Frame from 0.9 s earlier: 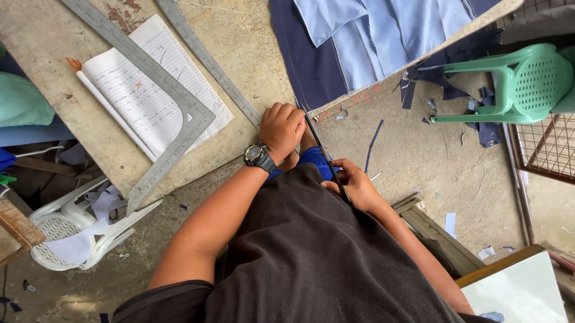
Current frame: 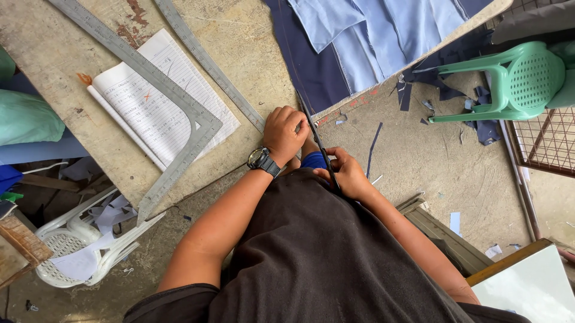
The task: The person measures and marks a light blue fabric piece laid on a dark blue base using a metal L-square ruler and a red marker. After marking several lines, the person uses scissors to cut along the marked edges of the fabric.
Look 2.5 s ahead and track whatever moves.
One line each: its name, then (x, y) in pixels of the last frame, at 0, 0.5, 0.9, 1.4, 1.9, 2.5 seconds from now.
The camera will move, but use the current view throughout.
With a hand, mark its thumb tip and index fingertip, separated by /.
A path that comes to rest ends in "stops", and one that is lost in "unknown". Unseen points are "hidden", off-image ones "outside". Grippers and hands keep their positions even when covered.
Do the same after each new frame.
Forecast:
black-handled tailor's scissors: (321, 148) (318, 137) (317, 129) (320, 119) (306, 111) (302, 96)
left hand: (303, 121)/(302, 122) (302, 119)/(301, 121) (299, 117)/(298, 118) (289, 83)/(285, 67) (282, 78)/(280, 77) (281, 77)/(278, 79)
right hand: (315, 173)/(321, 155) (312, 162)/(319, 144) (312, 154)/(318, 136) (318, 145)/(322, 129) (300, 138)/(307, 122) (294, 123)/(304, 112)

